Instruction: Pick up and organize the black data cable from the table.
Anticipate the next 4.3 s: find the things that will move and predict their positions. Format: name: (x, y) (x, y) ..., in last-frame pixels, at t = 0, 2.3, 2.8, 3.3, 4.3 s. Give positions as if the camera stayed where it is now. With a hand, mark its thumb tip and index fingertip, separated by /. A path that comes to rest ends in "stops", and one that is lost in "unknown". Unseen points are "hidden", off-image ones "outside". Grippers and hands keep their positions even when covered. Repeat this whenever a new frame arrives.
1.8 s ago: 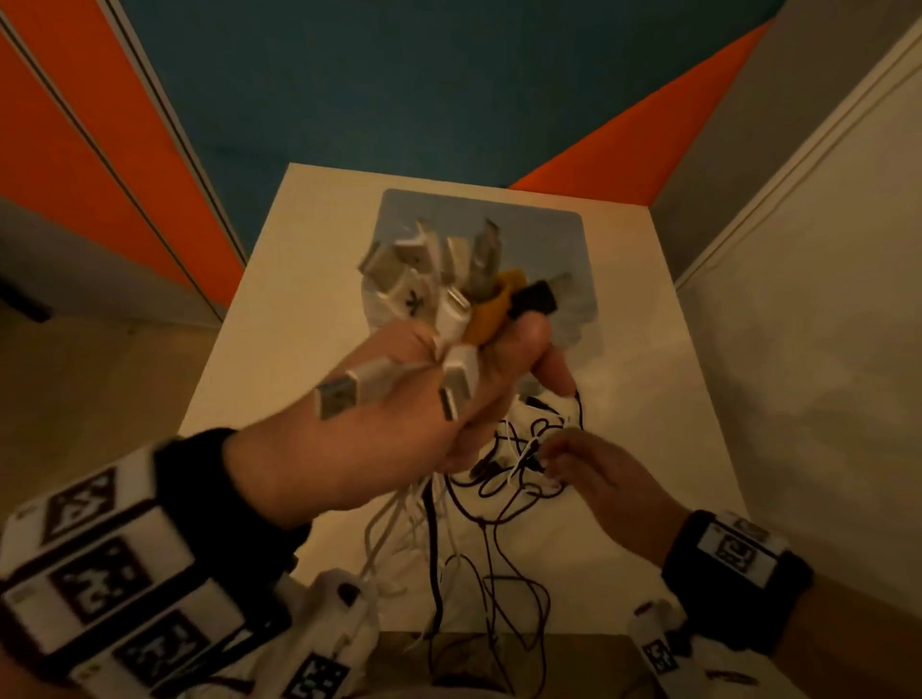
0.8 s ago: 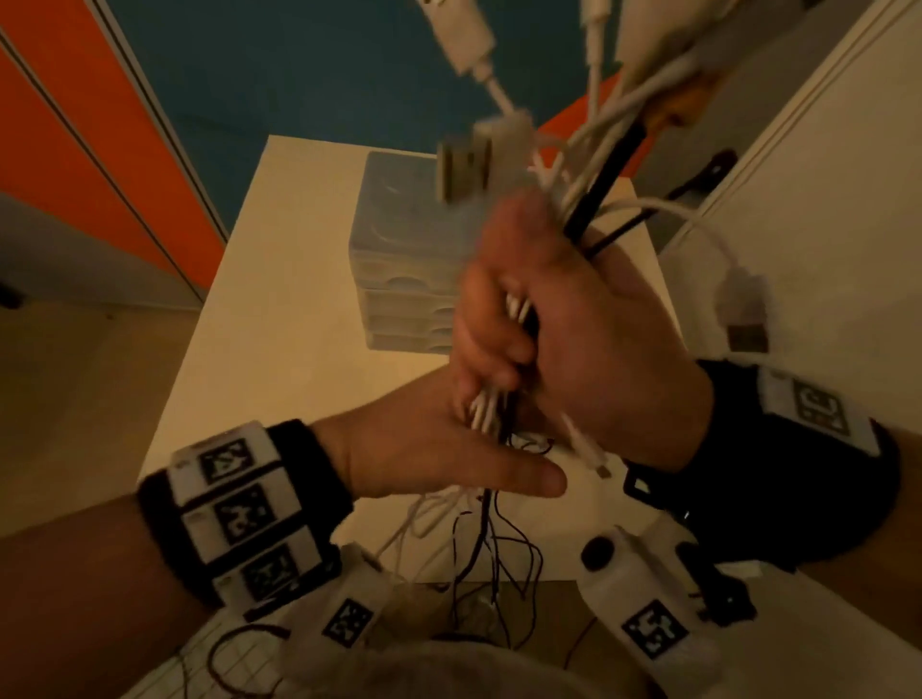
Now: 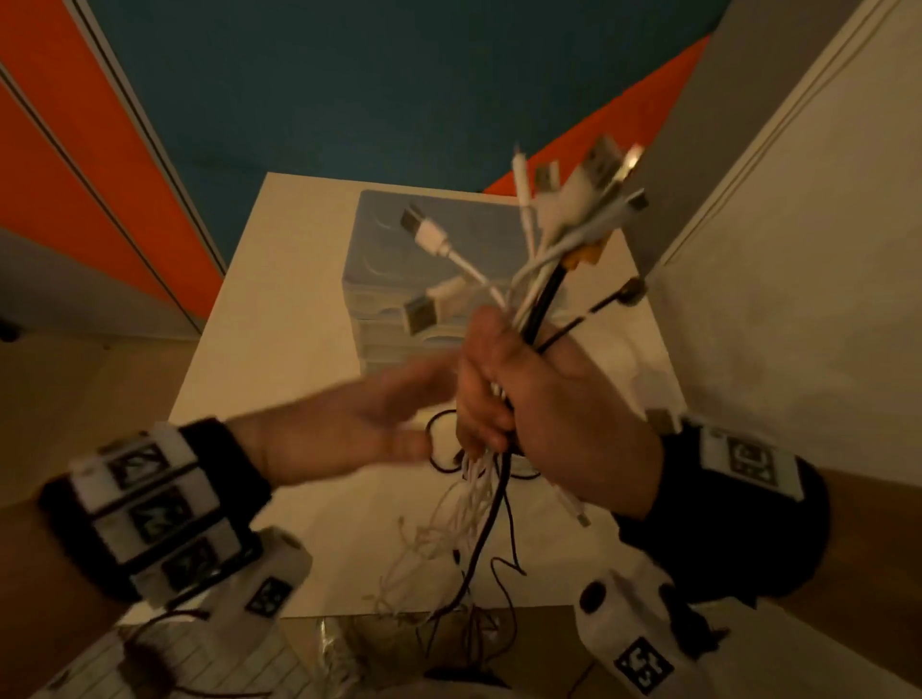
bundle of mostly white data cables: (516, 353) hidden hidden (349, 354) (387, 330)
long black data cable: (449, 440) (449, 440) (449, 440) (504, 393) (431, 378)
right hand: (470, 309)/(485, 405) (467, 409)/(440, 310) (583, 389)/(571, 393) (563, 395)/(573, 401) (438, 323)/(431, 320)

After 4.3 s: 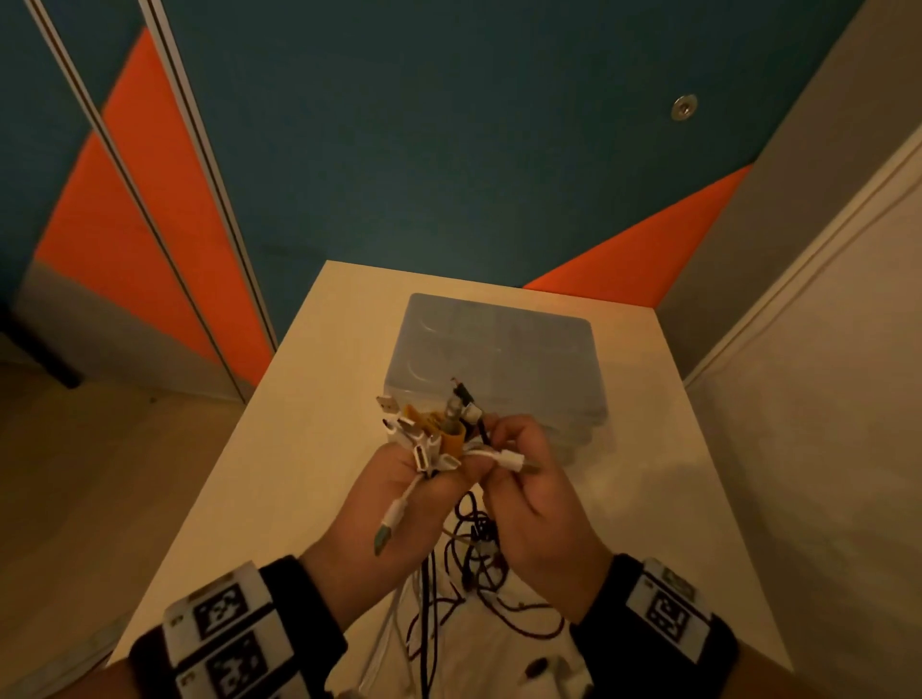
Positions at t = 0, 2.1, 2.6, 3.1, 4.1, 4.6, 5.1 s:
bundle of mostly white data cables: (432, 461) (480, 512) (463, 489) (439, 456) (496, 491) (453, 463) (401, 429)
long black data cable: (483, 555) (546, 592) (540, 594) (535, 595) (558, 618) (483, 570) (510, 543)
left hand: (487, 455)/(507, 460) (487, 500)/(510, 496) unknown
right hand: (484, 454)/(478, 453) (487, 497)/(500, 439) unknown

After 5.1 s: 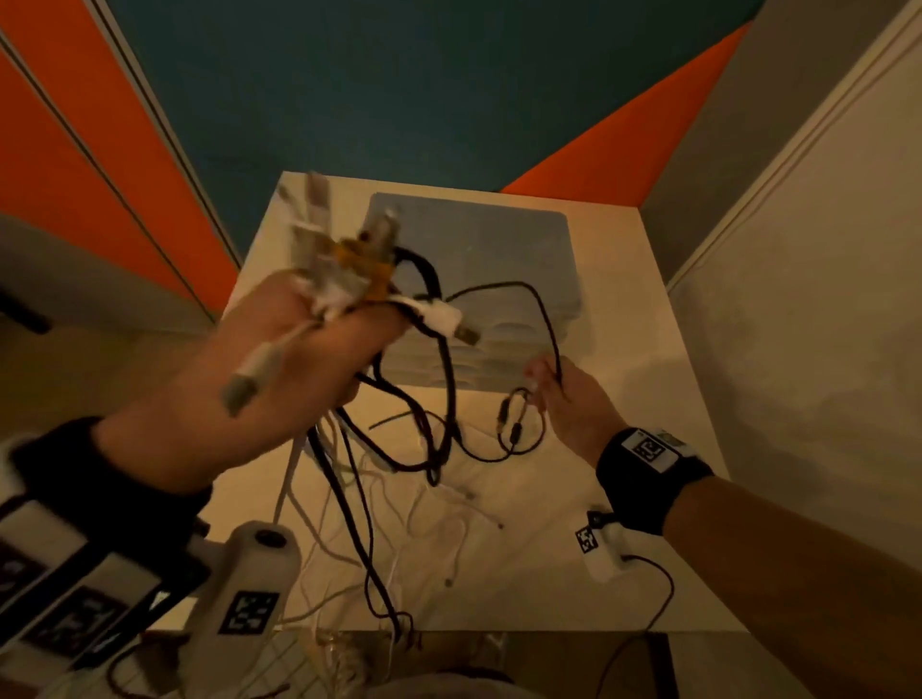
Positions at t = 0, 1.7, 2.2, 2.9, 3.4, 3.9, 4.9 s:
bundle of mostly white data cables: (343, 310) (328, 363) (347, 365) (392, 390) (334, 359) (352, 365) (315, 355)
long black data cable: (444, 396) (425, 428) (440, 488) (444, 511) (437, 441) (398, 445) (324, 474)
white data cable: (410, 428) (410, 428) (410, 428) (410, 428) (410, 428) (433, 459) (450, 483)
left hand: (415, 309)/(377, 340) (403, 364)/(402, 398) (411, 373)/(413, 371) (449, 379)/(429, 422) (397, 336)/(355, 381) (401, 313)/(384, 373) (363, 305)/(366, 347)
right hand: (535, 363)/(525, 376) (538, 391)/(522, 384) (651, 604)/(648, 625) (511, 471)/(491, 465) (453, 408)/(424, 430) (386, 428)/(378, 435) (476, 519)/(488, 505)

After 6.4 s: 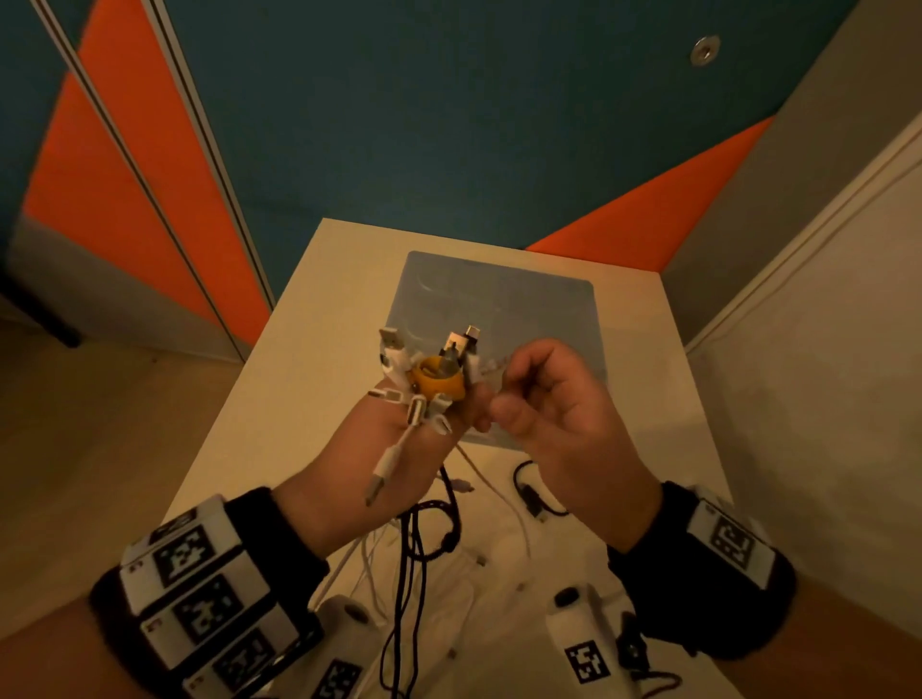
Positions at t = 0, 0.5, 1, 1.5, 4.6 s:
bundle of mostly white data cables: (426, 418) (368, 389) (340, 371) (342, 365) (427, 410)
long black data cable: (429, 530) (410, 498) (380, 495) (378, 493) hidden
white data cable: (490, 483) (459, 484) (476, 490) (472, 491) hidden
left hand: (474, 401)/(507, 391) (404, 325)/(414, 380) (376, 304)/(387, 362) (386, 301)/(393, 358) (474, 346)/(468, 416)
right hand: (484, 414)/(505, 386) (434, 497)/(453, 516) (511, 505)/(511, 524) (528, 517)/(530, 521) (429, 493)/(422, 406)

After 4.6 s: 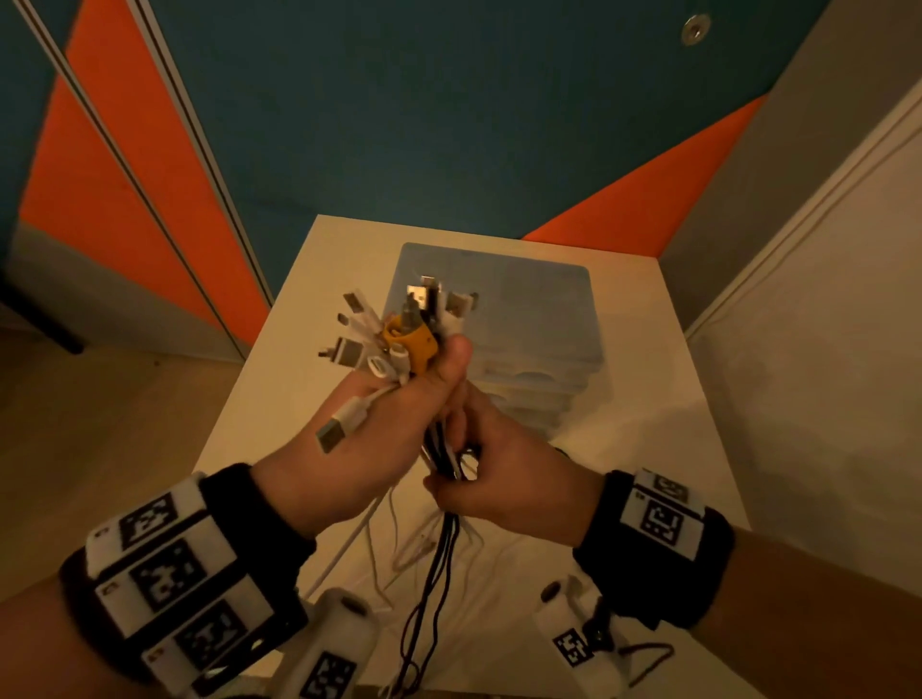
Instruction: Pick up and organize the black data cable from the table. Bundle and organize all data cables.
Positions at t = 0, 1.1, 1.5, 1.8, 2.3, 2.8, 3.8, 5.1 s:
bundle of mostly white data cables: (421, 396) (420, 407) (437, 409) (428, 411) (392, 407) (386, 399) (450, 404) (470, 368)
short black data cable: hidden (547, 463) (558, 494) (522, 529) (488, 556) (488, 489) (557, 565) hidden
left hand: (464, 329)/(461, 400) (466, 365)/(442, 424) (507, 398)/(482, 417) (509, 397)/(512, 380) (446, 361)/(451, 358) (433, 330)/(422, 411) (527, 388)/(548, 372) (489, 354)/(491, 375)
right hand: (427, 479)/(417, 393) (569, 483)/(573, 478) (589, 395)/(576, 396) (538, 365)/(523, 378) (439, 443)/(429, 422) (469, 500)/(470, 501) (418, 477)/(401, 383) (476, 444)/(468, 451)

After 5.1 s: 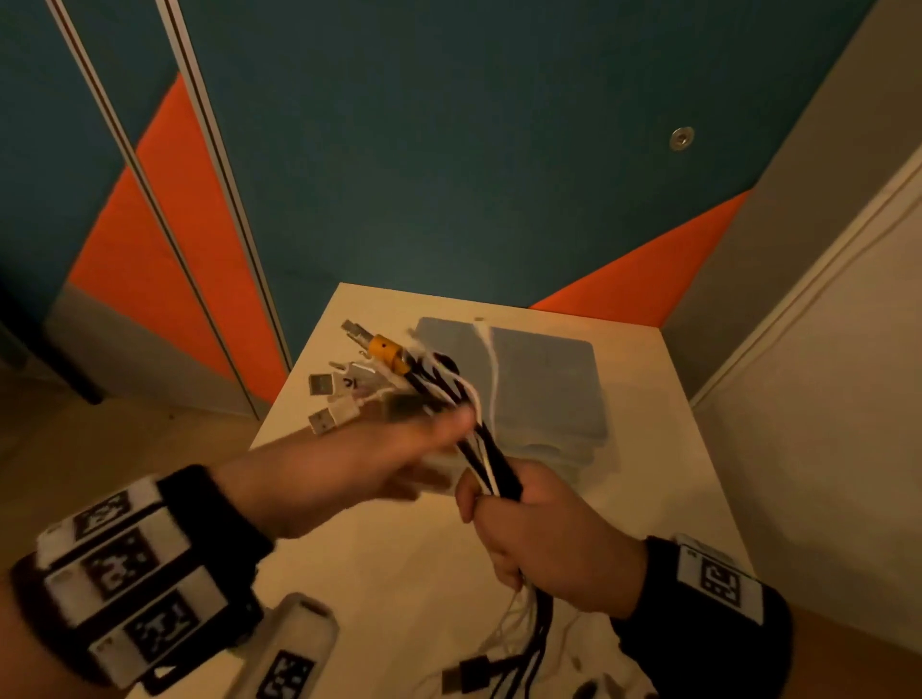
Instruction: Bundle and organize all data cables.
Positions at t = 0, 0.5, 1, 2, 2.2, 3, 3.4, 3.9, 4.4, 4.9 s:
bundle of mostly white data cables: (468, 440) (466, 477) (465, 515) (441, 432) (450, 402) (477, 419) (482, 421) (480, 427) (458, 410) (421, 413)

